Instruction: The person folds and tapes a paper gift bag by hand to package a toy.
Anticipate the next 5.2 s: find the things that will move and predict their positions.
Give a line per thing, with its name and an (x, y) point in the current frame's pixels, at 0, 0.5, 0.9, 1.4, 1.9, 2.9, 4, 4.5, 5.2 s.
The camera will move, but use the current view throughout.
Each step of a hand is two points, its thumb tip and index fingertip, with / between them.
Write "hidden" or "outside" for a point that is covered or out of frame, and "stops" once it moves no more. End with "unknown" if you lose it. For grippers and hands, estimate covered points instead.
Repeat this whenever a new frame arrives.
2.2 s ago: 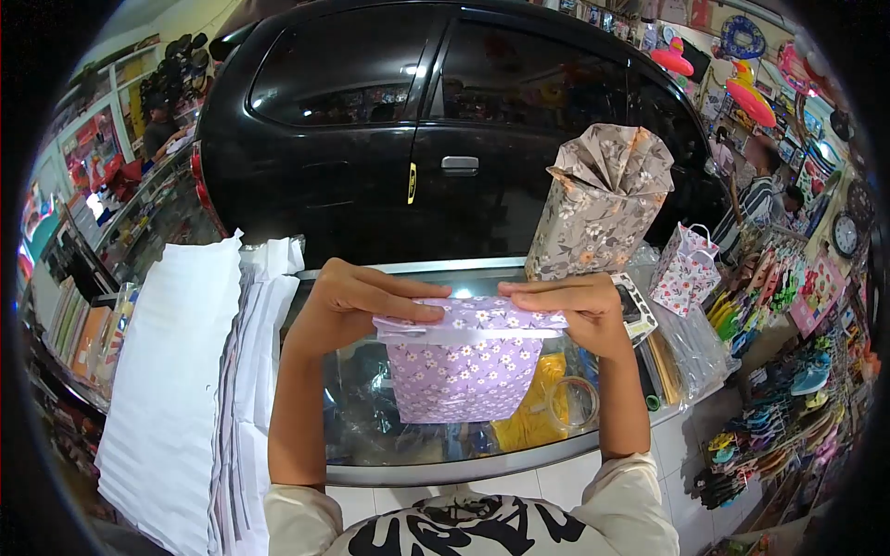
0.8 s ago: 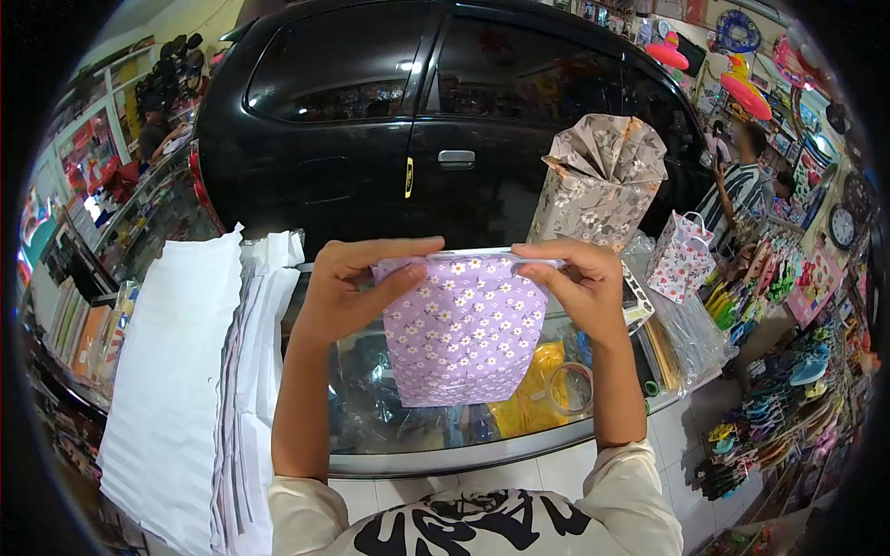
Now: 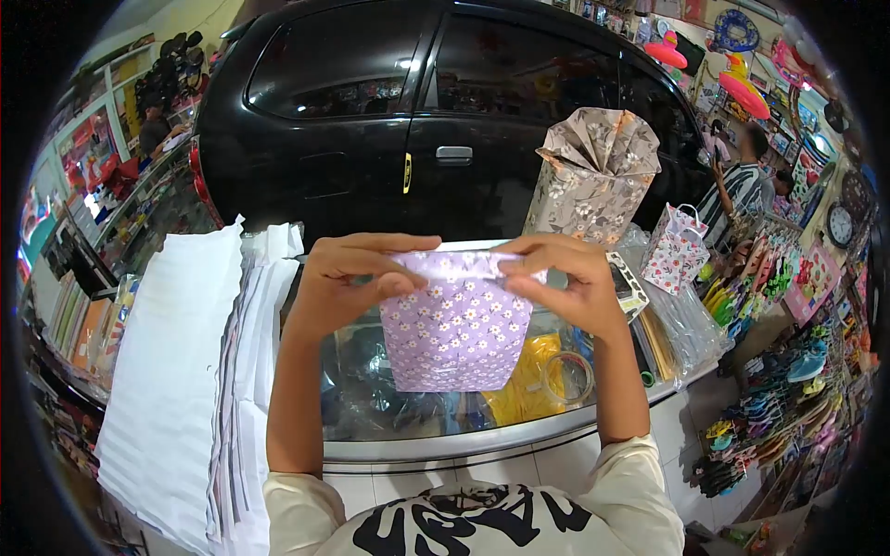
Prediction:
purple floral paper gift bag: (455, 322) (456, 329) (456, 326) (454, 325) (449, 321) (440, 351) (441, 347) stops
left hand: (405, 287)/(417, 279) (433, 280)/(440, 248) (432, 282)/(441, 252) (441, 282)/(438, 261) (407, 277)/(404, 256) (433, 403)/(367, 308) (429, 378)/(373, 320) (427, 388)/(372, 316) (423, 385)/(355, 306)
right hand: (512, 285)/(505, 271) (507, 274)/(501, 260) (493, 277)/(486, 253) (493, 271)/(484, 247) (503, 264)/(490, 247) (463, 391)/(510, 287) (460, 385)/(511, 283) (459, 393)/(488, 293) (460, 380)/(496, 287)

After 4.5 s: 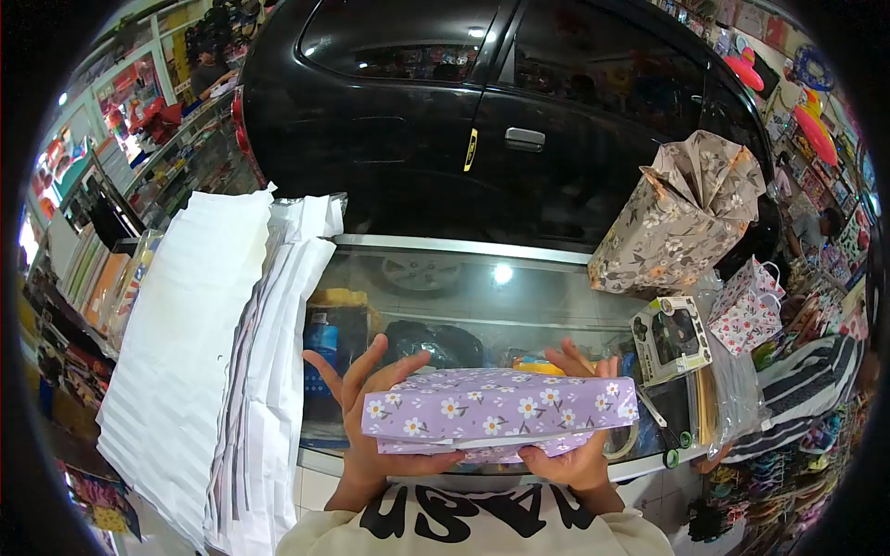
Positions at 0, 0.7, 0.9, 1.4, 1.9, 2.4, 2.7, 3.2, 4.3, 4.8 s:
purple floral paper gift bag: (498, 414) (494, 413) (494, 413) (493, 417) (494, 420) (494, 421) (493, 420) (494, 422) (494, 424) (506, 364)
left hand: (471, 455)/(418, 364) (467, 453)/(398, 355) (464, 461)/(395, 356) (463, 459)/(405, 369) (460, 460)/(406, 385) (458, 458)/(405, 383) (461, 458)/(405, 382) (458, 459)/(407, 384) (452, 445)/(413, 385) (469, 405)/(429, 335)
right hand: (506, 463)/(566, 353) (511, 453)/(578, 349) (511, 460)/(574, 358) (506, 456)/(574, 374) stops

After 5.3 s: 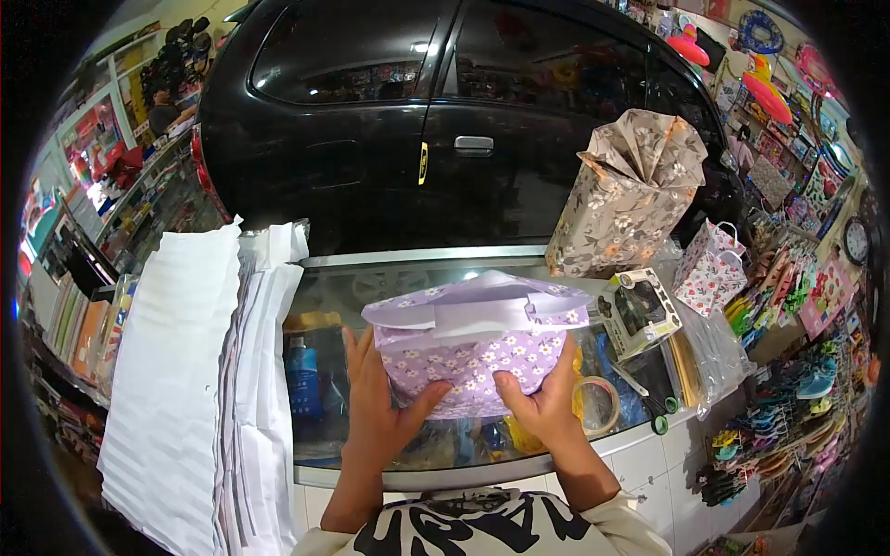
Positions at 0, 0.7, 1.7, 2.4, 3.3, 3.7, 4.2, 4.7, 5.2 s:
purple floral paper gift bag: (473, 350) (477, 383) (460, 397) (473, 388) (464, 384) (463, 384) (464, 389) (464, 380) (464, 378)
left hand: (444, 389)/(394, 327) (414, 331)/(440, 316) (411, 330)/(415, 295) (416, 311)/(449, 299) (421, 325)/(424, 281) (453, 338)/(454, 293) (458, 349)/(463, 312) (427, 333)/(436, 291) (416, 320)/(425, 287)
right hand: (490, 380)/(539, 319) (580, 320)/(549, 318) (529, 343)/(529, 321) (551, 332)/(541, 317) (539, 341)/(530, 313) (531, 337)/(534, 299) (524, 354)/(530, 314) (529, 337)/(527, 309) (528, 331)/(519, 299)

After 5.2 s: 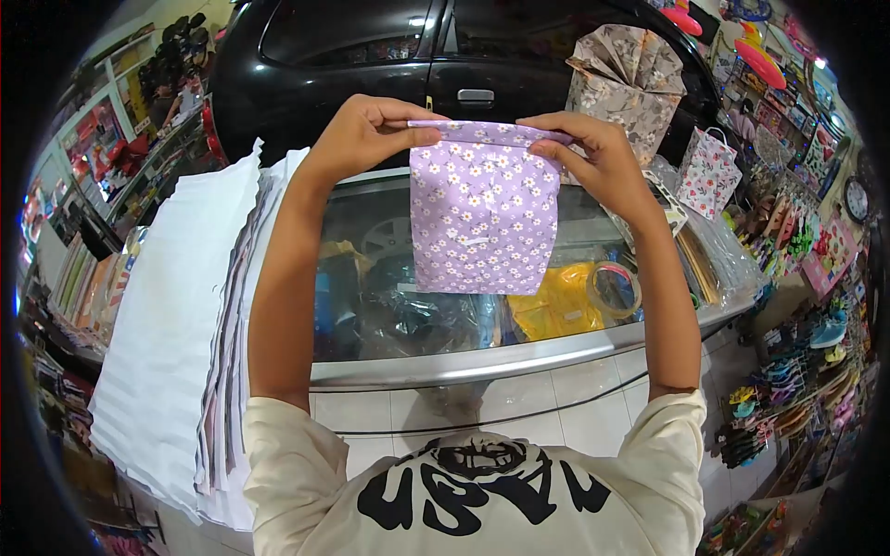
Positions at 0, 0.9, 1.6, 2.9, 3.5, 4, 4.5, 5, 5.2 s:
purple floral paper gift bag: (483, 207) (484, 211) (482, 215) (479, 204) (480, 203) (484, 200) (501, 198) stops
left hand: (436, 142)/(443, 123) (458, 146)/(452, 127) (476, 152)/(470, 133) (426, 138)/(438, 119) (433, 132)/(443, 111) (437, 128)/(434, 122) (430, 145)/(429, 145) (443, 161)/(441, 153) (446, 162)/(446, 153)
right hand: (538, 150)/(525, 122) (510, 143)/(509, 128) (501, 144)/(498, 128) (545, 132)/(532, 119) (542, 147)/(538, 133) (561, 136)/(554, 128) (566, 130)/(565, 123) (568, 136)/(569, 133) (568, 137)/(569, 131)

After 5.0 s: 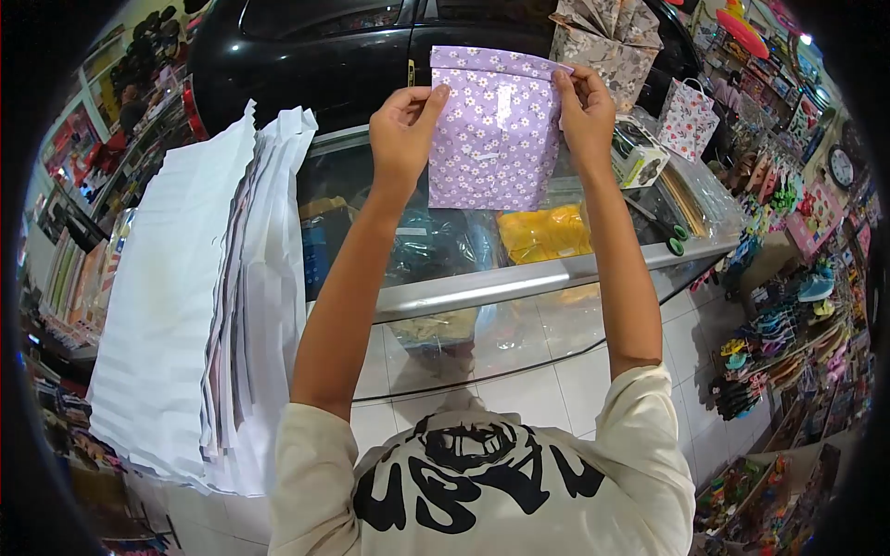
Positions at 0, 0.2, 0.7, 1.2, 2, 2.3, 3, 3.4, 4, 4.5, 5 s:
roll of clear tape: (585, 217) (585, 217) (585, 217) (585, 217) (585, 217) (585, 217) (585, 217) (611, 217) (647, 306) (637, 321) (642, 326)
left hand: (444, 93)/(441, 88) (448, 92)/(446, 86) (445, 57)/(438, 57) (458, 72)/(456, 49) (457, 62)/(459, 55) (461, 57)/(461, 53) (572, 145)/(588, 129) (618, 237)/(614, 228) (648, 322)/(657, 303) (637, 334)/(636, 315) (640, 338)/(645, 320)
right hand: (556, 72)/(556, 70) (555, 73)/(556, 69) (565, 74)/(557, 70) (554, 87)/(548, 68) (551, 72)/(544, 62) (549, 69)/(542, 61) (649, 196)/(651, 185) (661, 239)/(664, 228) (676, 315)/(679, 302) (667, 332)/(669, 313) (671, 337)/(676, 319)

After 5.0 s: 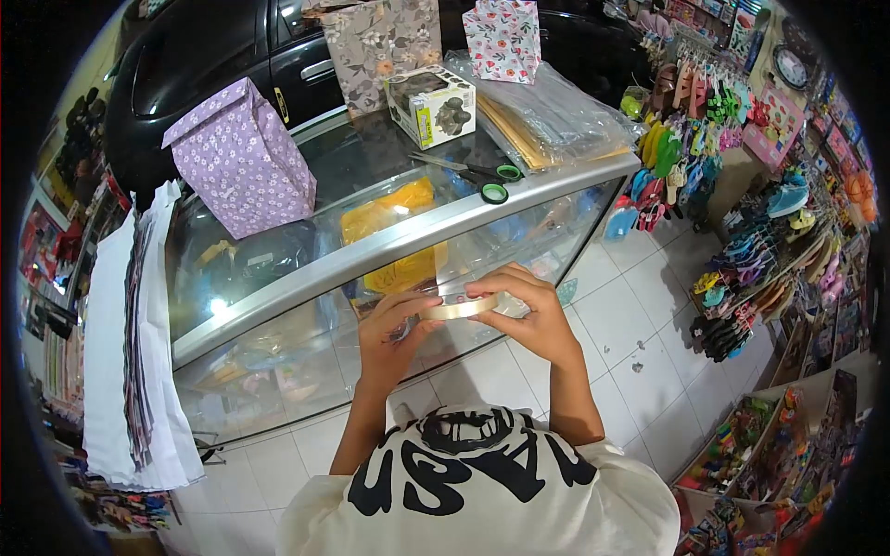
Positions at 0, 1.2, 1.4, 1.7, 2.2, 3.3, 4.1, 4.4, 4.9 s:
roll of clear tape: (458, 306) (444, 301) (452, 303) (441, 313) (444, 318) (430, 316) (442, 338) (431, 325) (446, 350)
left hand: (437, 325)/(434, 302) (452, 344)/(435, 328) (466, 352)/(443, 324) (459, 348)/(433, 284) (464, 350)/(445, 294) (453, 337)/(456, 313) (457, 351)/(447, 329) (468, 367)/(443, 314) (464, 359)/(446, 321)
right hand: (476, 318)/(472, 293) (475, 331)/(484, 293) (465, 334)/(466, 298) (460, 346)/(453, 311) (468, 341)/(467, 326) (474, 331)/(476, 327) (466, 327)/(474, 316) (457, 330)/(466, 319) (457, 335)/(465, 320)

